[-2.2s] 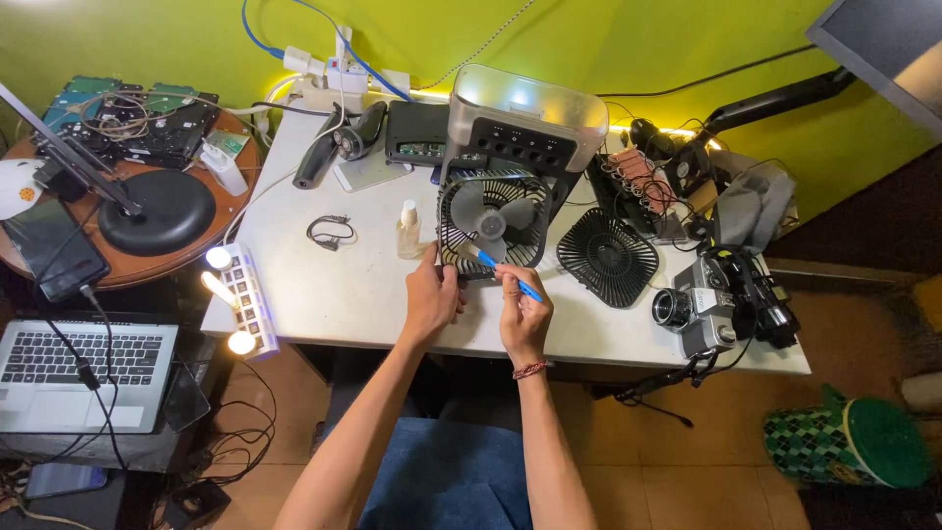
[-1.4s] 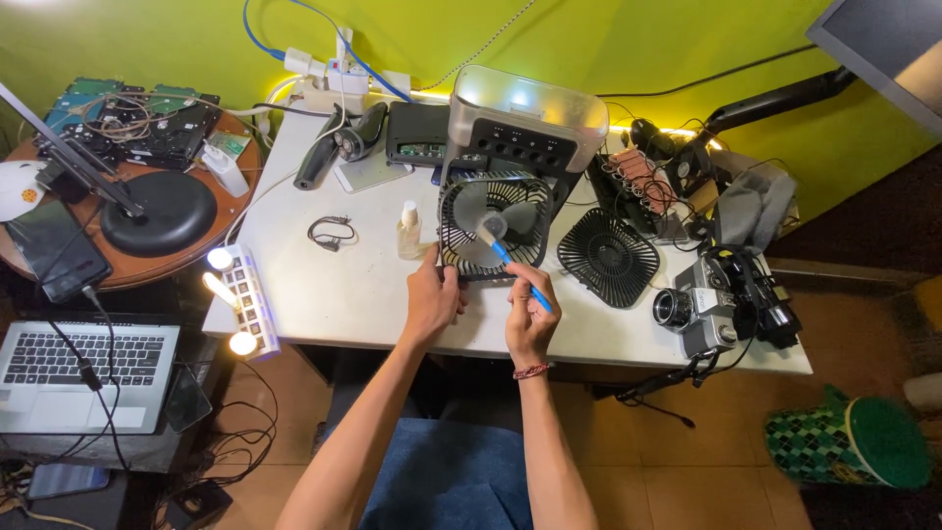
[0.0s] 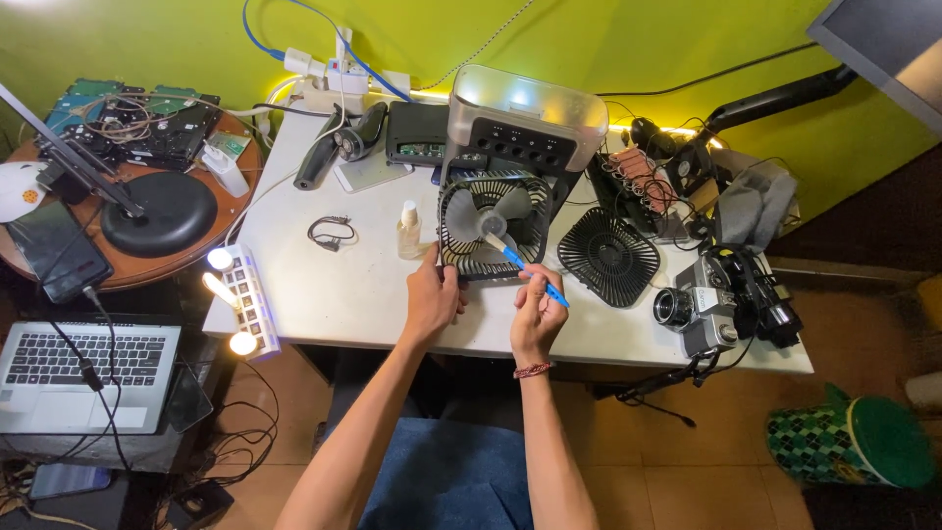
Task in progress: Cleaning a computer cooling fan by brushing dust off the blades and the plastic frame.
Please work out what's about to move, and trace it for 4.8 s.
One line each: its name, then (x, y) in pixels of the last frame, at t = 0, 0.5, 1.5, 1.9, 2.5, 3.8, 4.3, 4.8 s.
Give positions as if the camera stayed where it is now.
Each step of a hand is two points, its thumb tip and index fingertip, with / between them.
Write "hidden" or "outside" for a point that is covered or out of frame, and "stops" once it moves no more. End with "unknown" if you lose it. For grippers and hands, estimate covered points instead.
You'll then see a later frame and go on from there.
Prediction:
right hand: (540, 276)/(525, 269) (510, 271)/(499, 261) (554, 277)/(532, 278) (526, 271)/(510, 272) (523, 268)/(508, 272) (538, 277)/(520, 271) (534, 277)/(514, 280) (537, 276)/(515, 278)

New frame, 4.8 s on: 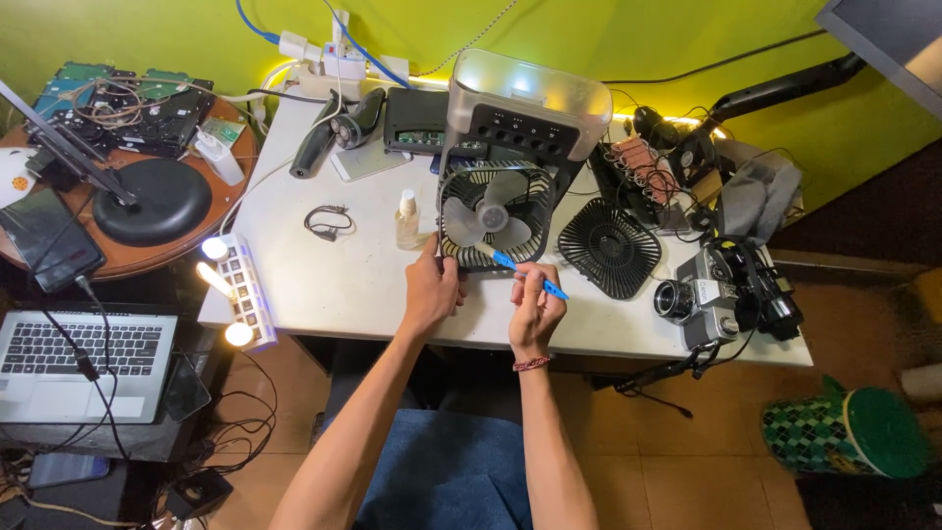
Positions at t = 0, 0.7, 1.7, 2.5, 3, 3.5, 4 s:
blue-handled brush: (523, 271) (497, 266) (512, 267) (496, 264) (512, 265) (529, 257) (532, 257)
left hand: (450, 259)/(443, 232) (449, 261)/(441, 234) (451, 258)/(442, 234) (451, 258)/(442, 230) (445, 257)/(452, 242) stops
right hand: (537, 268)/(514, 269) (505, 264)/(490, 264) (530, 264)/(508, 267) (506, 262)/(492, 265) (522, 264)/(505, 262) (540, 270)/(524, 252) (546, 266)/(529, 253)

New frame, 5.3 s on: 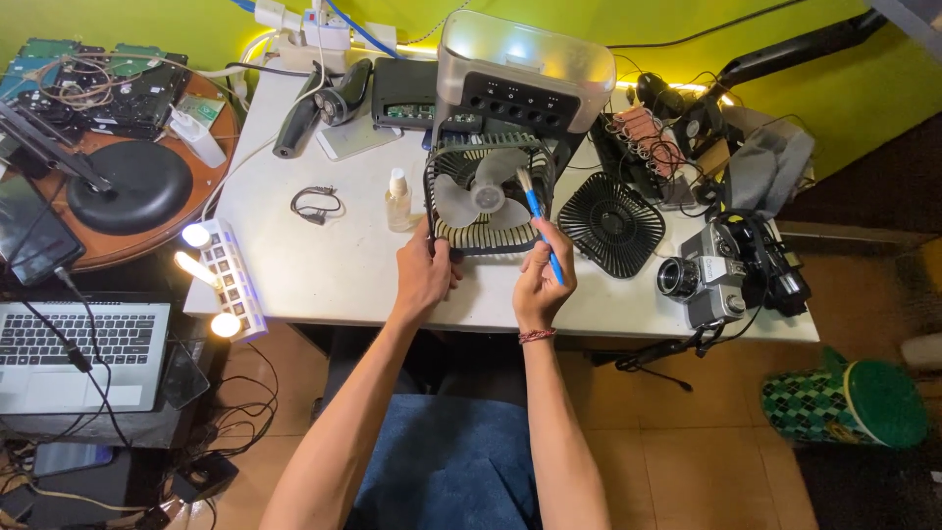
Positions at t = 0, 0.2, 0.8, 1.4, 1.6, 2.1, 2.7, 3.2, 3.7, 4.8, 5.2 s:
blue-handled brush: (542, 227) (534, 230) (530, 229) (535, 237) (525, 231) (531, 234) (541, 236) (539, 232) (537, 228) (563, 244) (594, 244)
left hand: (441, 242)/(451, 223) (443, 243)/(448, 216) (442, 240)/(453, 224) (444, 246)/(448, 215) (443, 245)/(448, 217) (444, 244)/(444, 215) (445, 243)/(438, 213) (447, 241)/(435, 211) (446, 239)/(437, 211) (436, 238)/(446, 238) (438, 239)/(448, 242)
right hand: (547, 243)/(541, 222) (539, 239)/(529, 224) (534, 238)/(525, 222) (536, 243)/(530, 235) (527, 241)/(520, 231) (530, 240)/(530, 230) (542, 240)/(542, 231) (533, 237)/(527, 230) (535, 232)/(527, 223) (571, 255)/(559, 236) (617, 255)/(598, 244)

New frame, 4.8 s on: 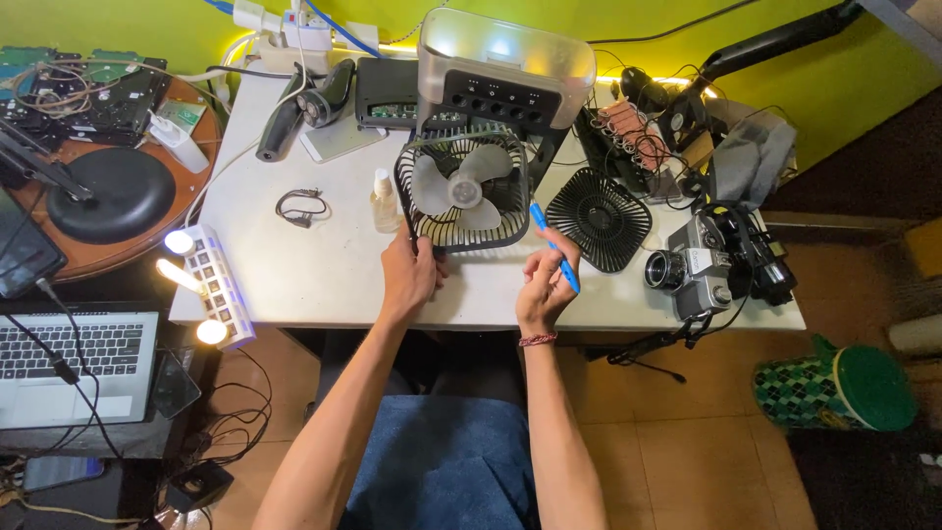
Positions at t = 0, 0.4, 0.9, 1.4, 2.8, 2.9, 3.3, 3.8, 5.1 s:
blue-handled brush: (551, 240) (581, 239) (586, 238) (589, 235) (589, 239) (597, 231) (586, 232) (571, 224) (581, 231)
left hand: (423, 237)/(433, 237) (425, 238)/(435, 241) (430, 238)/(438, 250) (432, 240)/(437, 258) (429, 235)/(439, 246) stops
right hand: (558, 250)/(546, 231) (604, 249)/(585, 239) (614, 240)/(590, 232) (610, 231)/(587, 229) (611, 228)/(581, 231) (619, 229)/(592, 224) (609, 231)/(580, 225) (592, 225)/(563, 220) (598, 222)/(573, 221)

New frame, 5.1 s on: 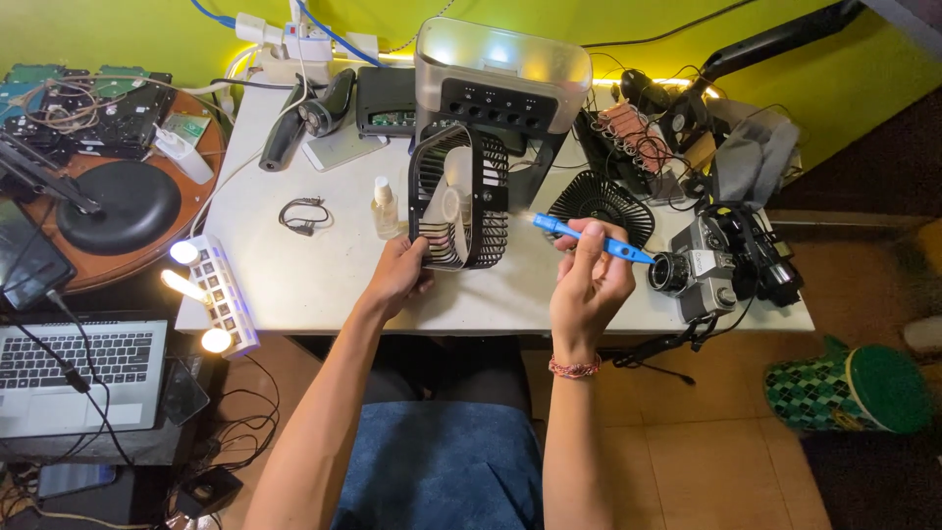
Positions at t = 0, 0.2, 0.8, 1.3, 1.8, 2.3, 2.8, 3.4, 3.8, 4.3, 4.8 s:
blue-handled brush: (580, 236) (581, 239) (567, 246) (574, 255) (564, 242) (559, 252) (578, 261) (566, 254) (562, 262) (587, 268) (568, 253)
right hand: (596, 226)/(571, 226) (603, 230)/(572, 231) (586, 236)/(557, 240) (586, 250)/(564, 247) (579, 237)/(555, 240) (577, 242)/(552, 248) (598, 261)/(574, 257) (580, 252)/(557, 251) (580, 254)/(553, 258) (606, 263)/(580, 261) (581, 241)/(558, 250)

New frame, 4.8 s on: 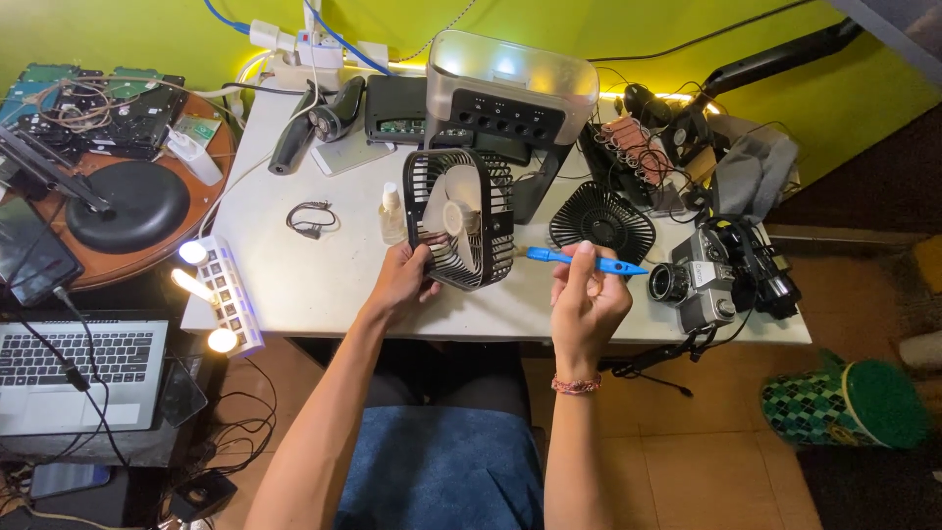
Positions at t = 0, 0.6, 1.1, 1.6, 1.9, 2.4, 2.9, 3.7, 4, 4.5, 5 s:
black fan housing with grey blades: (458, 216) (459, 220) (456, 210) (459, 206) (455, 206) (458, 203) (458, 202) (464, 199) (470, 204) (470, 207) (474, 212)
blue-handled brush: (573, 261) (570, 261) (583, 276) (566, 262) (580, 273) (578, 269) (564, 263) (572, 269) (578, 270) (587, 282) (576, 279)
left hand: (437, 252)/(439, 257) (435, 255)/(441, 258) (437, 250)/(440, 256) (439, 249)/(441, 258) (434, 252)/(439, 259) (436, 248)/(441, 254) (437, 250)/(441, 258) (435, 253)/(434, 263) (434, 250)/(439, 260) (432, 257)/(443, 268) (435, 262)/(443, 277)
right hand: (585, 249)/(562, 257) (582, 251)/(558, 259) (607, 265)/(578, 271) (575, 258)/(557, 257) (596, 269)/(571, 266) (596, 266)/(573, 263) (576, 256)/(556, 258) (588, 267)/(568, 266) (597, 264)/(575, 264) (609, 279)/(585, 273) (590, 277)/(569, 274)

